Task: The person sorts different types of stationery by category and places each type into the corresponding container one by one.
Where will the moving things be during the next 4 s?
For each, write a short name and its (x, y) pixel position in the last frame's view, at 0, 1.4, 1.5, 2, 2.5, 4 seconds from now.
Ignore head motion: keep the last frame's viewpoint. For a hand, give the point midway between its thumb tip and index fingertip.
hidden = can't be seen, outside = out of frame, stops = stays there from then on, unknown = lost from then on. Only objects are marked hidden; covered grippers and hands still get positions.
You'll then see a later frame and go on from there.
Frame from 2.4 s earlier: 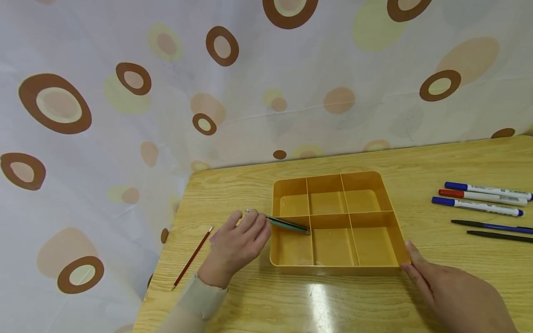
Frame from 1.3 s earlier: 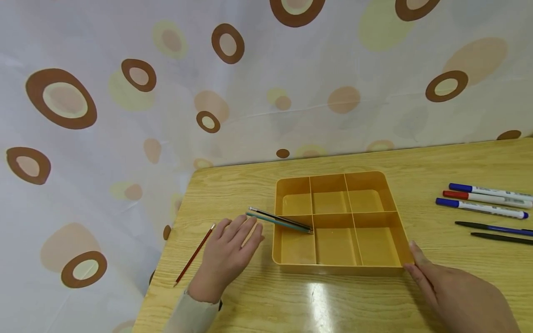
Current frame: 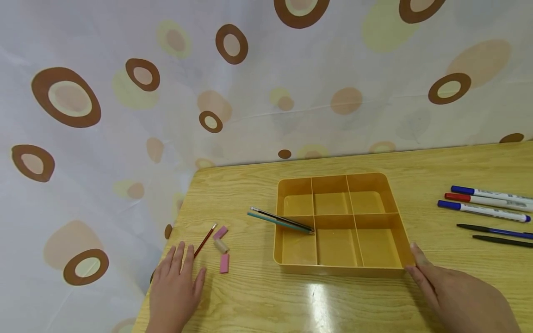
red pencil: (200, 247) (197, 256) (197, 255) (192, 252) (196, 242) (269, 229)
left hand: (208, 255) (195, 274) (193, 274) (185, 272) (184, 255) (246, 226)

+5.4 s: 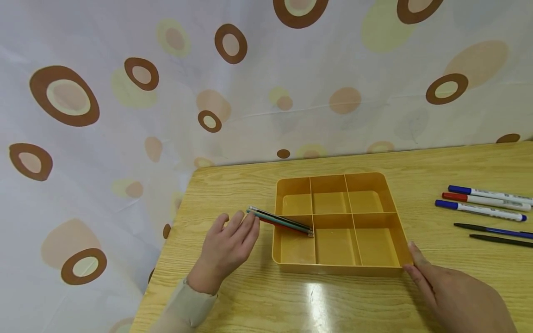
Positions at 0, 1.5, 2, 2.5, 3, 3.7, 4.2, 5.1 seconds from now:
pink eraser: (219, 232) (219, 232) (220, 229) (220, 230) (218, 231) (213, 231) (217, 233) (277, 239)
left hand: (262, 217) (219, 235) (225, 234) (227, 230) (224, 232) (217, 230) (219, 232) (277, 238)

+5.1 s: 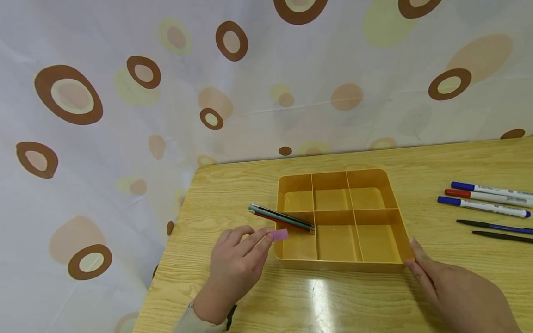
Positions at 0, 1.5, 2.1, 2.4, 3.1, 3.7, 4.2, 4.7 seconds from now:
pink eraser: (278, 235) hidden (334, 246) stops
left hand: (278, 234) (337, 236) (330, 234) (319, 235) (260, 238) (228, 235) (234, 238) (233, 241)

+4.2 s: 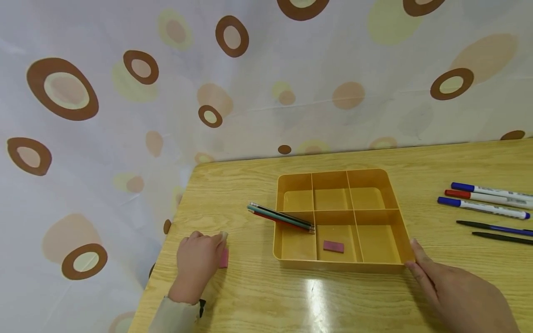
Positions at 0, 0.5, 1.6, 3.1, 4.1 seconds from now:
beige eraser: (222, 238) (223, 239) (228, 232) (315, 234) (325, 245)
left hand: (233, 238) (231, 241) (233, 232) (316, 233) (323, 221)

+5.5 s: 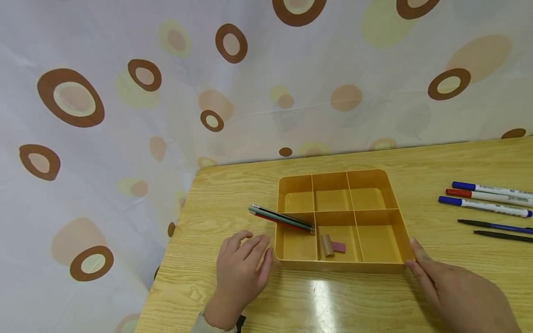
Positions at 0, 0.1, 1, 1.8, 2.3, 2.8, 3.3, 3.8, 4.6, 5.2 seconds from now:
pink eraser: (226, 262) (226, 262) (226, 262) (226, 257) (225, 256) (232, 232) (270, 221) (300, 223) (335, 227) (331, 225)
left hand: (276, 239) (265, 240) (240, 260) (238, 260) (231, 258) (233, 233) (269, 221) (299, 223) (337, 225) (326, 225)

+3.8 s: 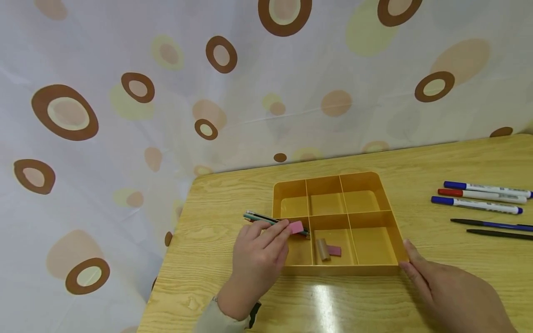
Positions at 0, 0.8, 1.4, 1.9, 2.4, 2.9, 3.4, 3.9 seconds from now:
pink eraser: (294, 228) (329, 230) (325, 228) stops
left hand: (293, 227) (331, 228) (320, 228) (299, 234) (282, 240) (283, 246) (285, 247) (286, 250)

